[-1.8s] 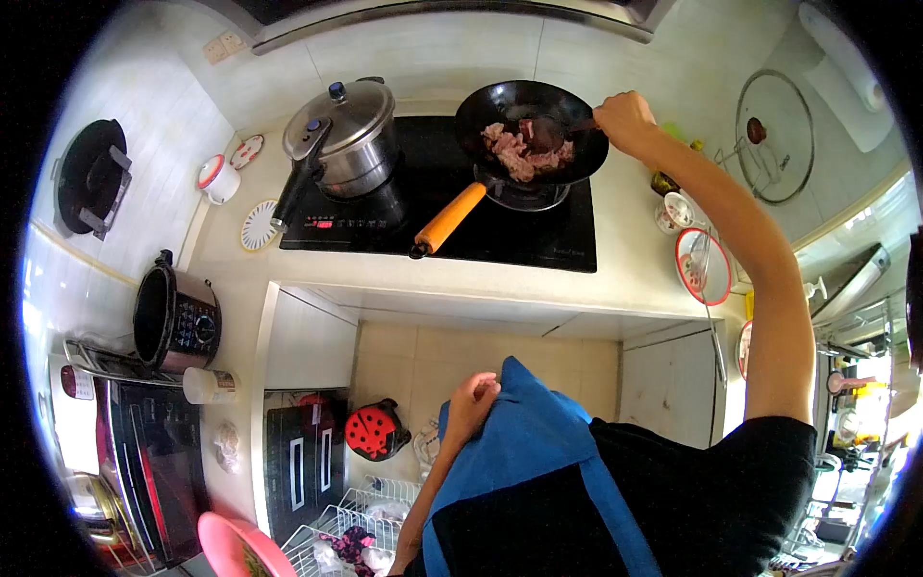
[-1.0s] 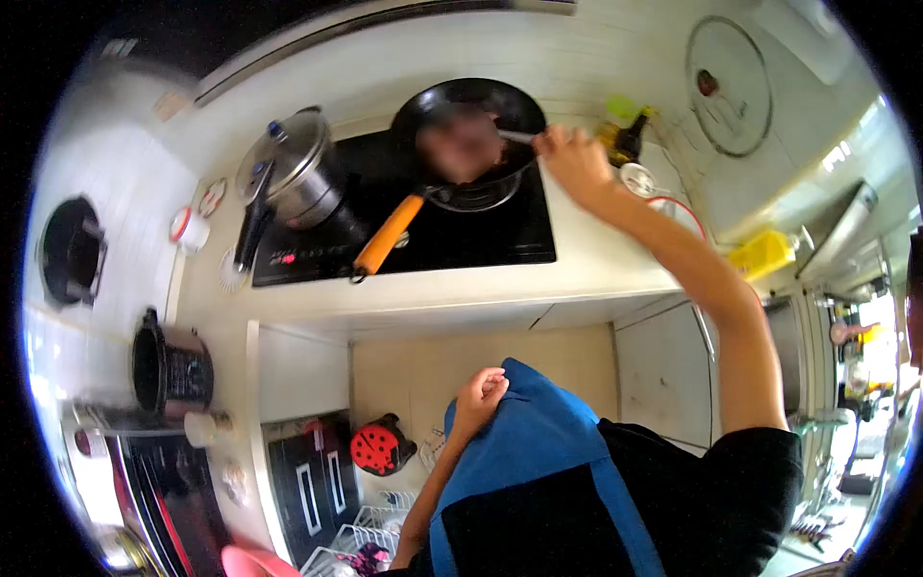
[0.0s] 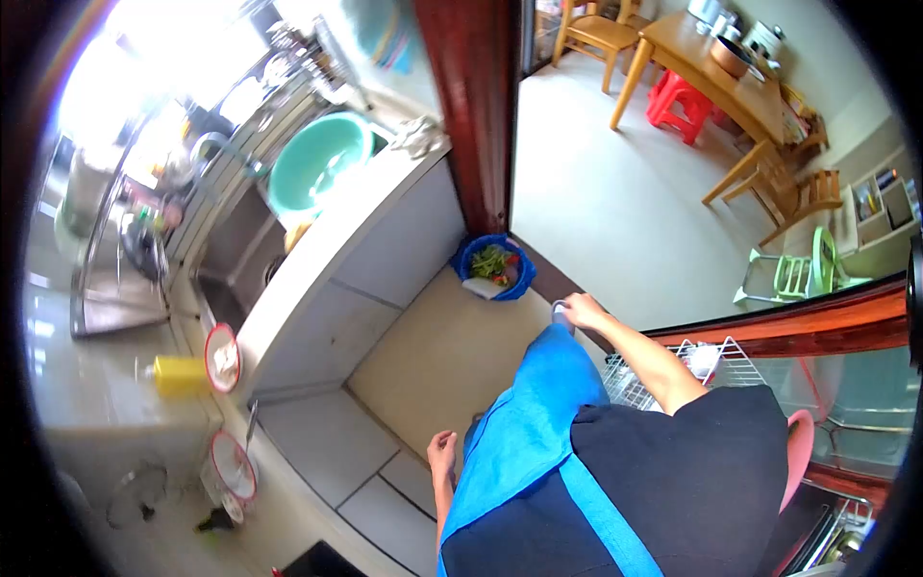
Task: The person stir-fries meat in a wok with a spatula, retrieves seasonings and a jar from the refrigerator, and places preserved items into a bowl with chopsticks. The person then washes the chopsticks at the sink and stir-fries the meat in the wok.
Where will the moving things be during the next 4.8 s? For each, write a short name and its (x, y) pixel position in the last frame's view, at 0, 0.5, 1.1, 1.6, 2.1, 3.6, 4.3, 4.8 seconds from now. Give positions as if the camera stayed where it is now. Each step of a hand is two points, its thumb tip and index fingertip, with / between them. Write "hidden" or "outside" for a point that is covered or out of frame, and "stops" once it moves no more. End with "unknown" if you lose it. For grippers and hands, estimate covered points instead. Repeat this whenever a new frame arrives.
black-framed sliding glass door: hidden (438, 7) (438, 7) (438, 7) outside outside outside outside
left hand: (454, 434)/(449, 432) (573, 228)/(562, 226) (565, 106)/(560, 111) outside outside outside outside outside
right hand: (566, 312)/(564, 311) (637, 271)/(645, 284) (637, 119)/(635, 120) (596, 64)/(602, 74) (578, 59)/(584, 66) outside (469, 4)/(467, 5) outside

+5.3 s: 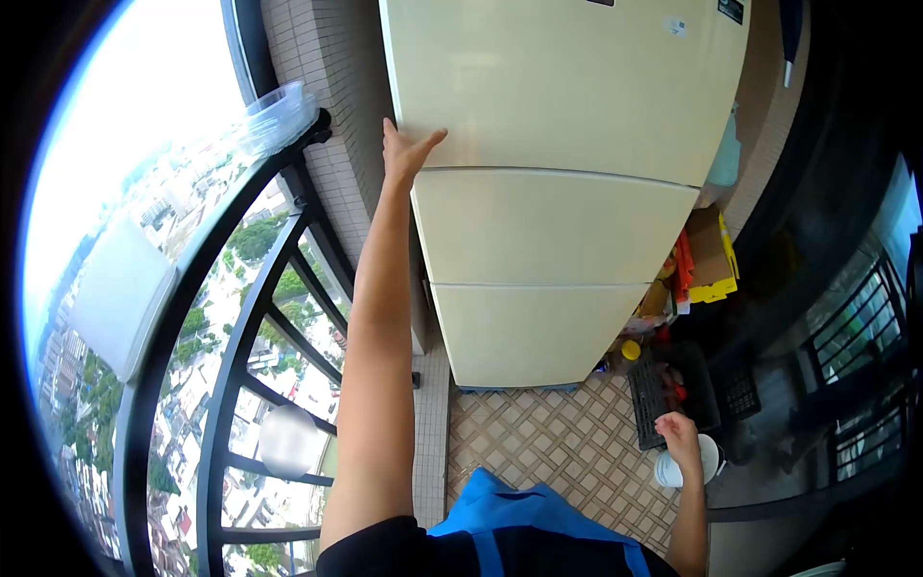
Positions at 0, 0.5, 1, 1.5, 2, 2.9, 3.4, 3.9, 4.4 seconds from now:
cream upper refrigerator door: (562, 87) (555, 95) (682, 166) (868, 222) (877, 241) stops
green and yellow sauce bottle: hidden hidden (603, 56) (603, 56) (830, 221) hidden hidden (652, 473) (556, 423)
white seasoning jar with black lid: hidden hidden hidden (816, 310) (816, 310) (816, 310) (846, 272) (656, 418) (582, 416)
left hand: (443, 133)/(387, 122) (430, 151)/(400, 143) (407, 236)/(415, 212) (728, 178)/(712, 133) (842, 224)/(806, 155) (772, 154)/(769, 129) (862, 257)/(845, 197) (659, 424)/(675, 373) (535, 427)/(536, 428)
right hand: (661, 422)/(659, 423) (644, 413)/(644, 408) (663, 483)/(759, 407) (861, 448)/(870, 429) unknown

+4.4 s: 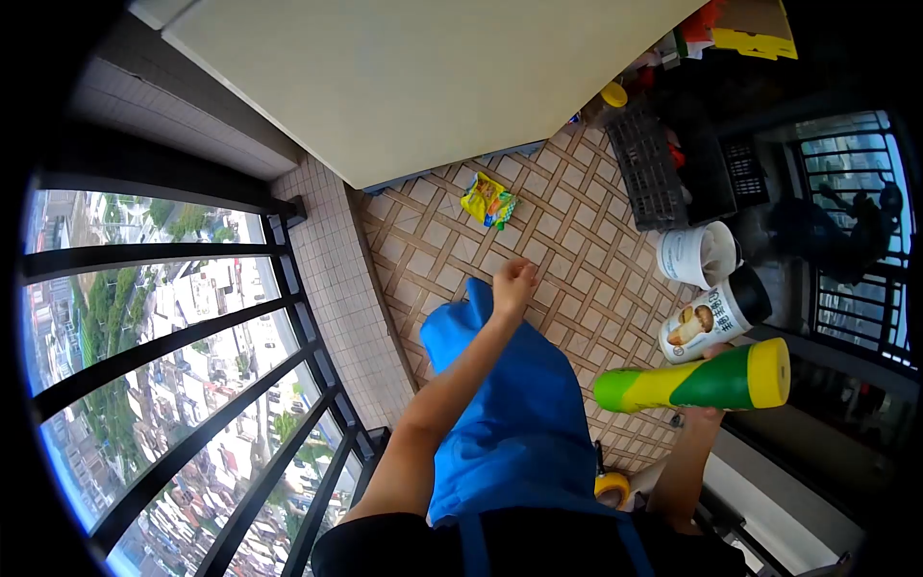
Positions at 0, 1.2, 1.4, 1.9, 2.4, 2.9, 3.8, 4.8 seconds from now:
green and yellow sauce bottle: (695, 384) (848, 459) hidden hidden hidden hidden hidden hidden
white seasoning jar with black lid: (712, 316) (853, 412) hidden hidden hidden hidden hidden hidden
yellow chicken seasoning pouch: (489, 201) (657, 79) hidden hidden hidden hidden hidden hidden
left hand: (533, 266)/(531, 262) (595, 27)/(593, 54) unknown
right hand: (703, 404)/(715, 353) (843, 466)/(847, 428) (863, 487)/(869, 451) unknown

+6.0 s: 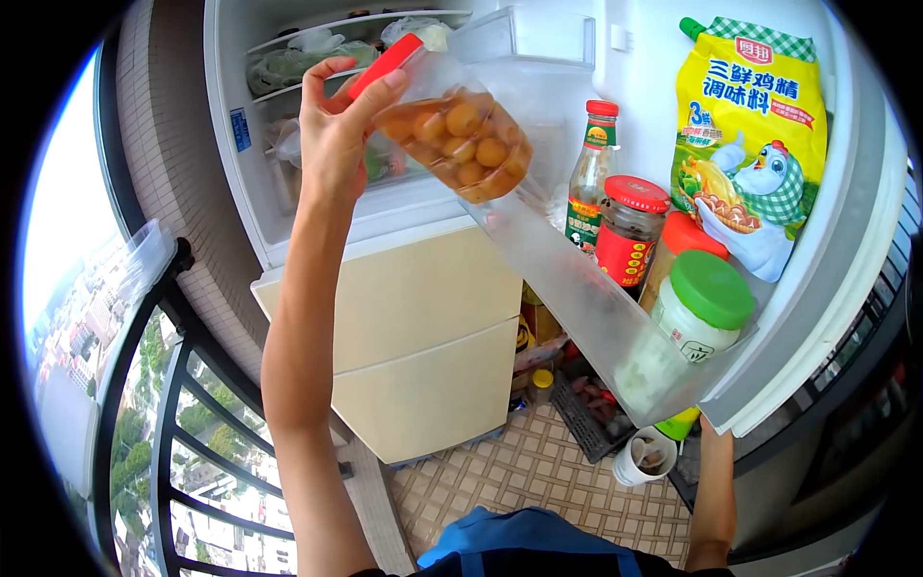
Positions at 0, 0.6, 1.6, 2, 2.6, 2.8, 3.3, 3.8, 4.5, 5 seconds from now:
cream upper refrigerator door: (721, 173) (714, 248) (453, 227) (412, 233) (412, 233) (412, 233) (422, 195) (420, 179) (440, 314) (761, 237)
green and yellow sauce bottle: (681, 421) (656, 434) (575, 434) (578, 440) (575, 432) (573, 430) (583, 417) (584, 417) (592, 425) (684, 467)
clear red-lidded jar of preserved plums: (447, 127) (307, 295) (191, 525) (237, 496) (244, 476) (253, 442) (297, 337) (290, 325) (268, 527) (517, 261)
left hand: (401, 81)/(352, 64) (283, 207)/(237, 205) (99, 426)/(103, 392) (153, 427)/(197, 388) (164, 409)/(229, 370) (181, 377)/(244, 343) (269, 273)/(288, 259) (278, 255)/(291, 244) (263, 507)/(239, 353) (576, 54)/outside
right hand: (727, 369)/(719, 361) (710, 398)/(707, 385) (599, 422)/(592, 388) (602, 429)/(594, 394) unknown

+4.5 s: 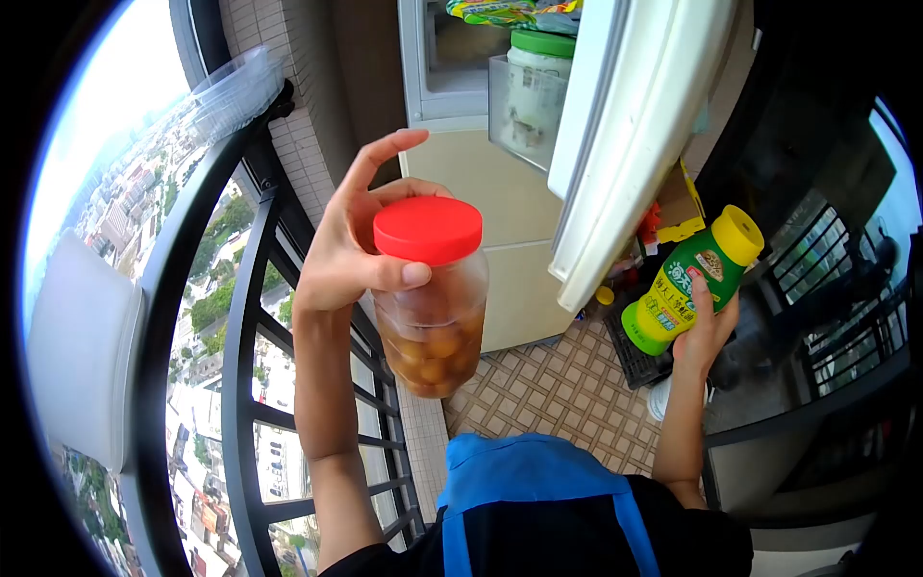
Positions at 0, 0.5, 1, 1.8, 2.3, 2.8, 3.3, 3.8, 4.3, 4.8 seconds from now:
cream upper refrigerator door: (635, 115) (828, 192) (852, 205) (852, 197) (832, 214) (829, 214) (838, 212) (846, 201) (836, 207) (759, 152)
green and yellow sauce bottle: (692, 283) (743, 372) (765, 377) (758, 376) (747, 372) (745, 371) (741, 370) (744, 373) (737, 369) (780, 319)
yellow chicken seasoning pouch: (512, 12) (512, 12) (512, 12) (512, 12) (866, 146) (891, 192) (877, 167) (847, 158) stops
clear red-lidded jar of preserved plums: (430, 296) (731, 61) (781, 67) hidden hidden (788, 98) (788, 98) (725, 87) (730, 68) outside
left hand: (429, 273)/(420, 136) outside (788, 25)/outside (731, 88)/(715, 58) (865, 151)/(818, 79) (866, 198)/(875, 121) (850, 238)/(859, 175) (736, 71)/(714, 51) (754, 73)/(718, 42) outside
right hand: (703, 278)/(714, 256) (805, 360)/(806, 347) (823, 365)/(826, 357) (823, 367)/(825, 357) (810, 364)/(813, 352) (811, 358)/(811, 343) (801, 357)/(805, 348) (808, 373)/(805, 362) (793, 362)/(794, 353) (761, 307)/(783, 291)

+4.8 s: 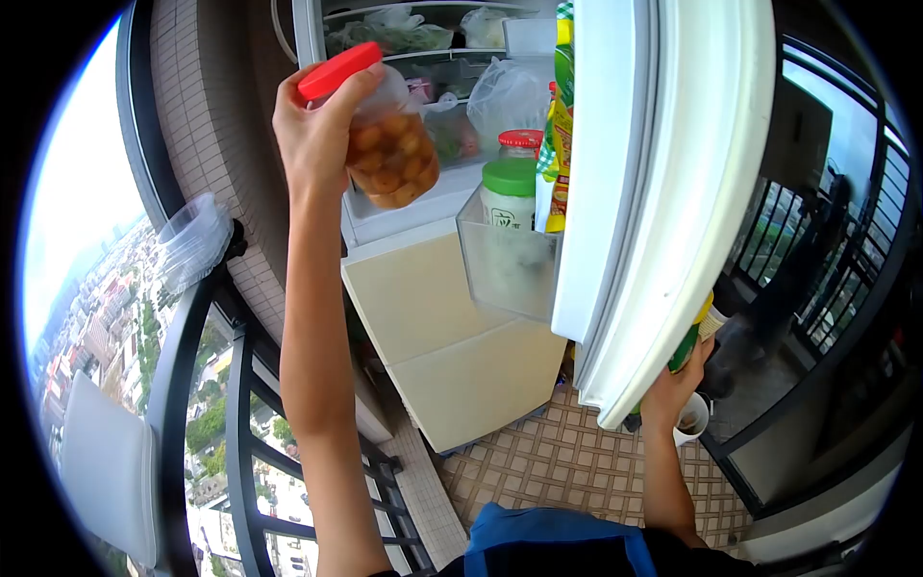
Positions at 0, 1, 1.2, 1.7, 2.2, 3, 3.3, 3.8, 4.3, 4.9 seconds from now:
cream upper refrigerator door: (642, 180) (542, 128) (542, 128) hidden hidden hidden hidden hidden hidden hidden
green and yellow sauce bottle: (685, 343) (786, 445) (813, 499) (855, 485) (887, 396) (881, 326) (866, 300) (842, 259) (828, 242) (810, 236)
white seasoning jar with black lid: hidden (810, 427) (835, 487) (868, 475) (889, 388) (877, 319) (861, 294) (835, 256) (819, 237) (803, 252)
clear red-lidded jar of preserved plums: (375, 130) (644, 407) (748, 444) (818, 426) (855, 383) (827, 283) (799, 253) (779, 238) stops
left hand: (373, 73)/(327, 70) (677, 417)/(651, 358) (767, 458)/(765, 412) (831, 433)/(833, 405) (864, 386)/(865, 362) (836, 271)/(826, 260) (808, 242)/(796, 232) (787, 234)/(781, 221) (822, 244)/(817, 242) (803, 257)/(798, 251)
right hand: (659, 340)/(682, 314) (766, 454)/(777, 438) (801, 505)/(807, 497) (854, 490)/(850, 488) (887, 403)/(885, 400) (885, 330)/(878, 329) (869, 303)/(864, 302) (845, 264)/(836, 262) (830, 249)/(821, 246) (807, 242)/(805, 238)

